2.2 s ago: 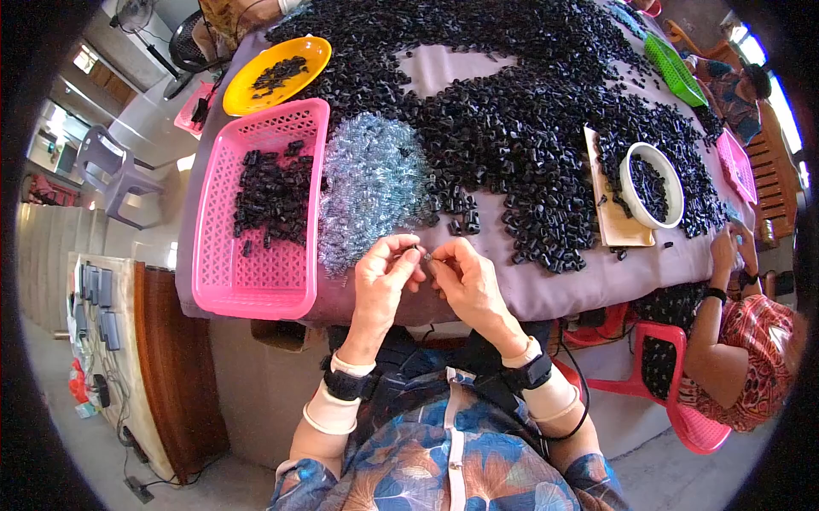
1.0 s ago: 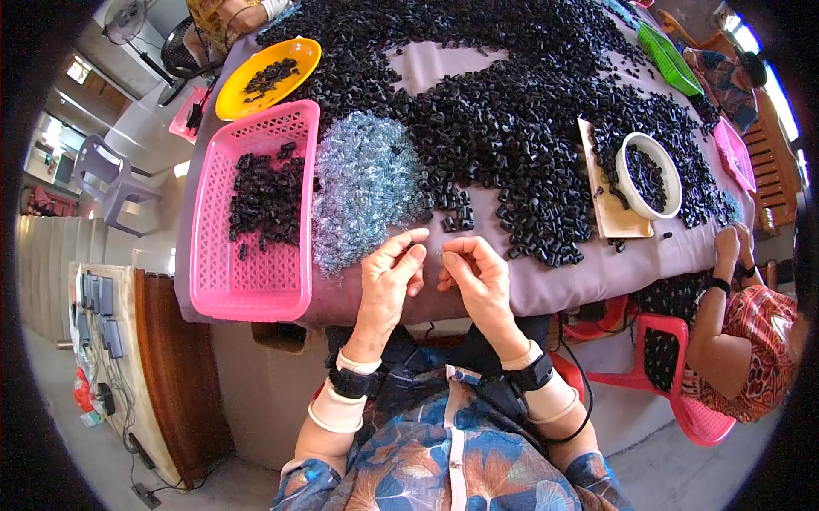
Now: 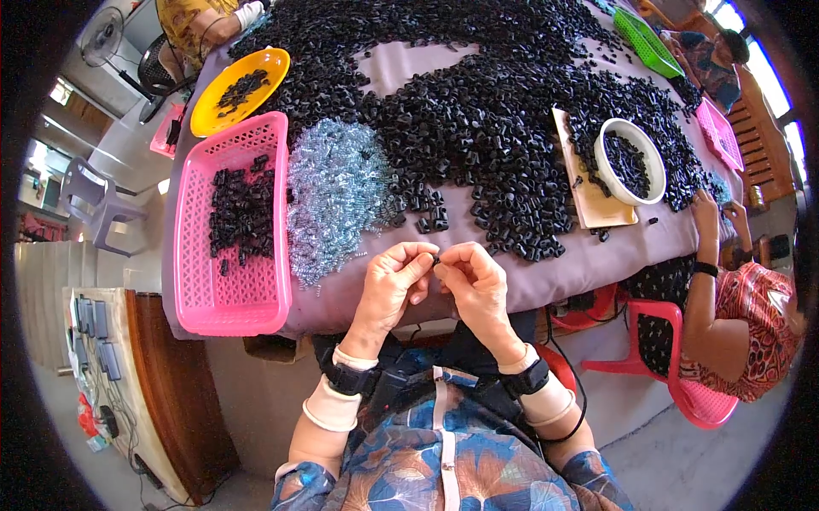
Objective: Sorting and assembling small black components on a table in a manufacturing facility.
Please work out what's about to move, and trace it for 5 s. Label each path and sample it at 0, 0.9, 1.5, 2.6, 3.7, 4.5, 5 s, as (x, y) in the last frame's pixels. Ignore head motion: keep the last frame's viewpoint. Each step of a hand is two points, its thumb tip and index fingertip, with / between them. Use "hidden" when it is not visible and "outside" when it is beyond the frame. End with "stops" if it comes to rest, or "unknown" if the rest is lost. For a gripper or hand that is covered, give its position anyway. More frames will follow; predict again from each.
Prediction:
left hand: (428, 254)/(435, 250) (428, 254)/(438, 249) (430, 255)/(441, 251) (429, 254)/(438, 249) (426, 254)/(434, 244) (420, 258)/(419, 243) (425, 264)/(421, 245)
right hand: (438, 269)/(442, 265) (442, 265)/(448, 260) (438, 266)/(446, 261) (487, 231)/(491, 230) (433, 268)/(439, 260) (417, 276)/(417, 255) (419, 273)/(419, 262)

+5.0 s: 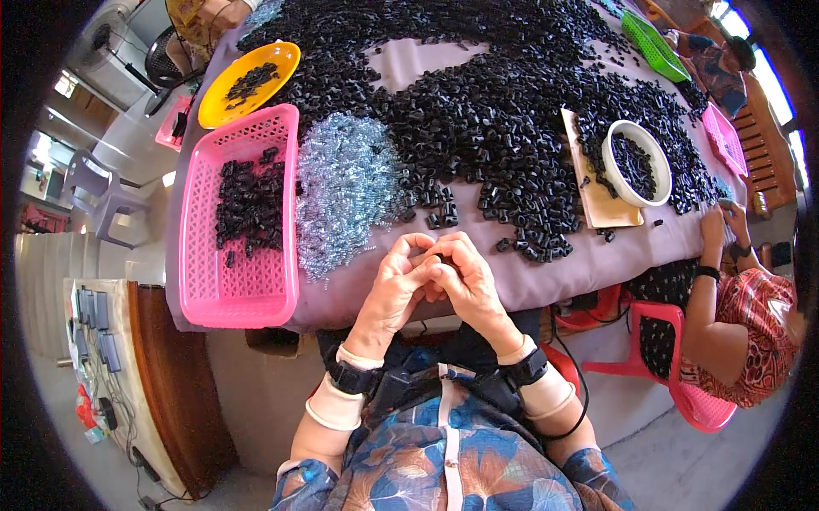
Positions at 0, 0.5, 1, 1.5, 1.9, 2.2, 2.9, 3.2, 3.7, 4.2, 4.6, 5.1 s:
small black plastic housing: (442, 259) (352, 213) hidden hidden hidden hidden hidden hidden hidden hidden hidden hidden
small black plastic housing: hidden hidden hidden hidden (428, 239) (440, 255) (438, 255) (438, 259) stops
small metal spring: hidden (398, 250) (394, 245) (424, 250) (448, 255) (449, 250) (443, 257) hidden hidden hidden hidden hidden
left hand: (435, 260)/(431, 241) (344, 222)/(343, 200) (371, 227)/(381, 219) (442, 229)/(435, 213) (432, 246)/(429, 225) (440, 263)/(443, 245) (430, 245)/(433, 236) (433, 247)/(436, 246) (431, 246)/(431, 249) stops
right hand: (429, 268)/(429, 258) (441, 261)/(440, 250) (407, 263)/(404, 253) (457, 260)/(458, 254) (455, 259)/(456, 253) (454, 257)/(454, 250) (450, 265)/(450, 260) (444, 266)/(448, 260) (441, 261)/(447, 258) (431, 268)/(444, 261) (502, 234)/(509, 211) (470, 274)/(461, 256)

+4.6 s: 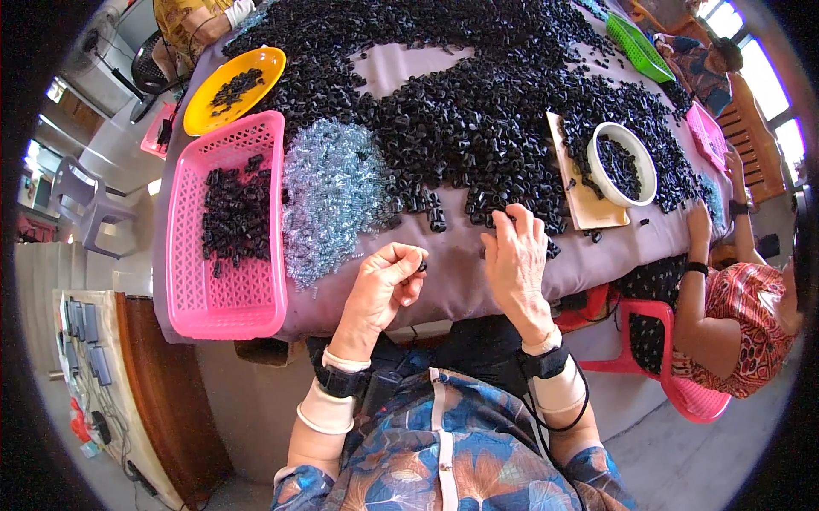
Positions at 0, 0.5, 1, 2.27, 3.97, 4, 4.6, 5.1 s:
right hand: (489, 237)/(495, 215) (458, 278)/(449, 260) (484, 292)/(477, 277) (519, 250)/(510, 230) (508, 265)/(506, 251) (510, 264)/(508, 249) (512, 242)/(511, 229) (499, 238)/(497, 231)

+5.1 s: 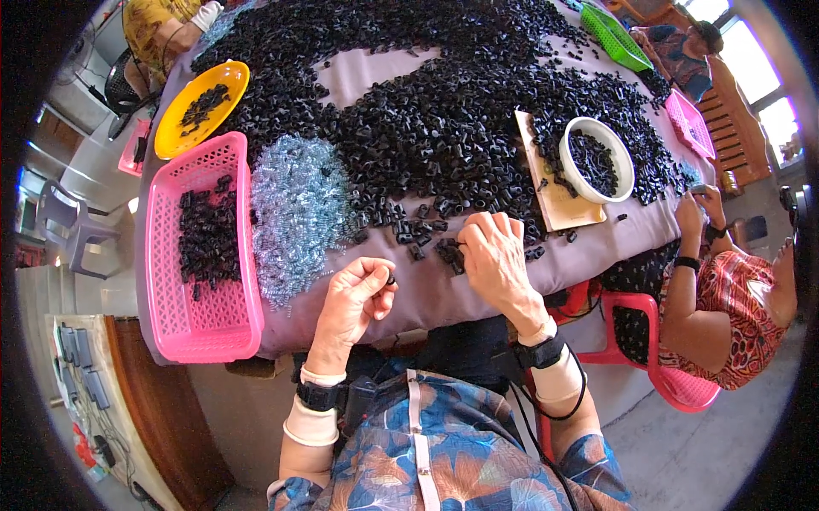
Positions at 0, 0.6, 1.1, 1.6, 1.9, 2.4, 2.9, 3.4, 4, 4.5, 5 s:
small black plastic housing: (390, 278) (390, 278) (391, 278) (397, 272) (395, 273) (393, 275) (382, 273) (385, 276) (393, 280) (389, 275) (314, 252)
small black plastic insert: hidden hidden hidden (419, 267) (402, 274) hidden hidden hidden hidden hidden hidden
left hand: (380, 268)/(389, 268) (380, 268)/(389, 266) (381, 267)/(389, 266) (389, 268)/(389, 260) (388, 270)/(386, 262) (386, 271)/(386, 264) (378, 269)/(378, 260) (377, 271)/(378, 260) (381, 275)/(378, 258) (380, 274)/(379, 259) (321, 261)/(315, 242)
right hand: (468, 245)/(465, 238) (580, 168)/(580, 159) (475, 229)/(471, 219) (426, 271)/(427, 260) (404, 281)/(408, 271) (401, 283)/(404, 277) (379, 287)/(378, 265) (378, 292)/(370, 263) (379, 295)/(377, 277) (380, 283)/(376, 275) (445, 279)/(442, 273)

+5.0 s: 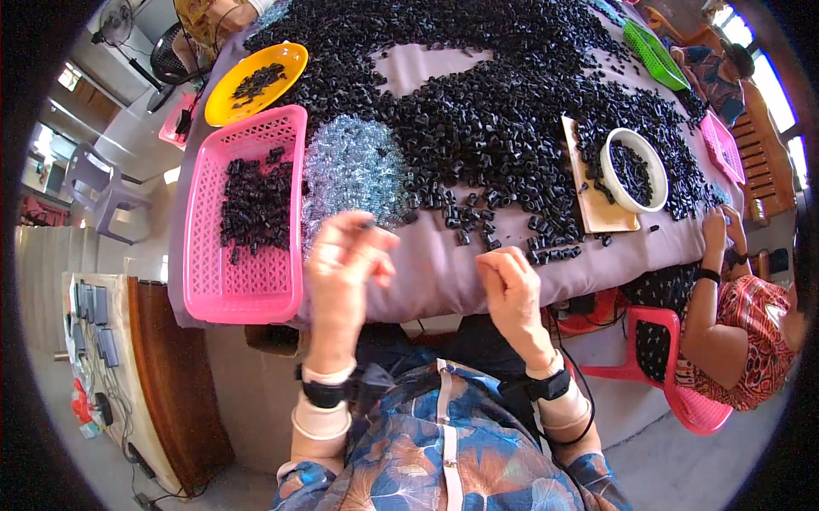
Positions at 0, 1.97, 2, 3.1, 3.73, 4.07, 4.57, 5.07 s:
left hand: (374, 232)/(369, 215) (412, 264)/(415, 249) (413, 265)/(416, 249) (422, 250)/(426, 242) (421, 248)/(427, 244) unknown
right hand: (487, 267)/(484, 261) (436, 262)/(433, 258) (436, 263)/(434, 259) (437, 260)/(441, 256) (477, 236)/(485, 216) (480, 252)/(488, 224) (507, 251)/(534, 222) (482, 281)/(489, 253)

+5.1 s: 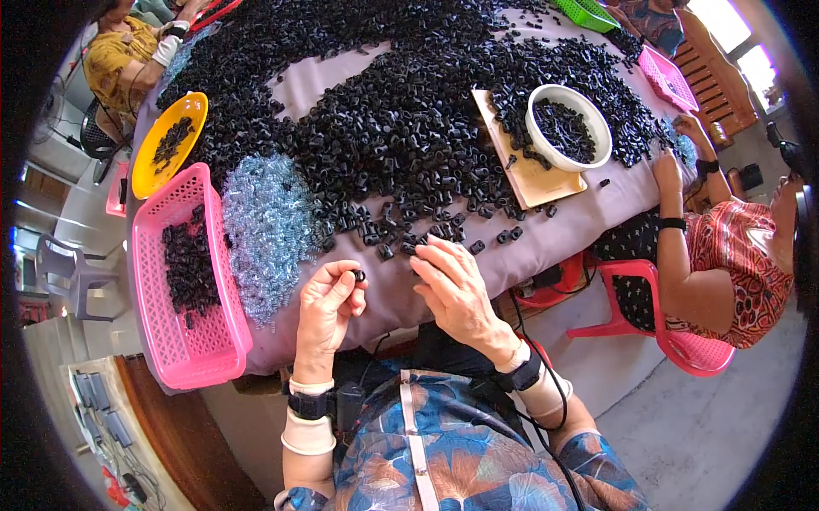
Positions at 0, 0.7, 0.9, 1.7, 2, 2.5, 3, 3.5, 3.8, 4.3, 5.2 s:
left hand: (345, 272)/(355, 265) (346, 273)/(355, 265) (347, 273)/(355, 264) (355, 272)/(359, 261) (357, 271)/(359, 260) (357, 272)/(359, 263) (356, 277)/(359, 264) (352, 279)/(350, 256) (348, 275)/(350, 258) (353, 277)/(350, 259) (208, 261)/(204, 246)
right hand: (420, 289)/(418, 260) (461, 242)/(462, 223) (473, 227)/(469, 216) (414, 256)/(414, 246) (380, 272)/(380, 266) (372, 275)/(376, 270) (360, 287)/(367, 283) (352, 296)/(347, 276) (351, 299)/(349, 274) (351, 299)/(354, 281) (366, 276)/(361, 258)

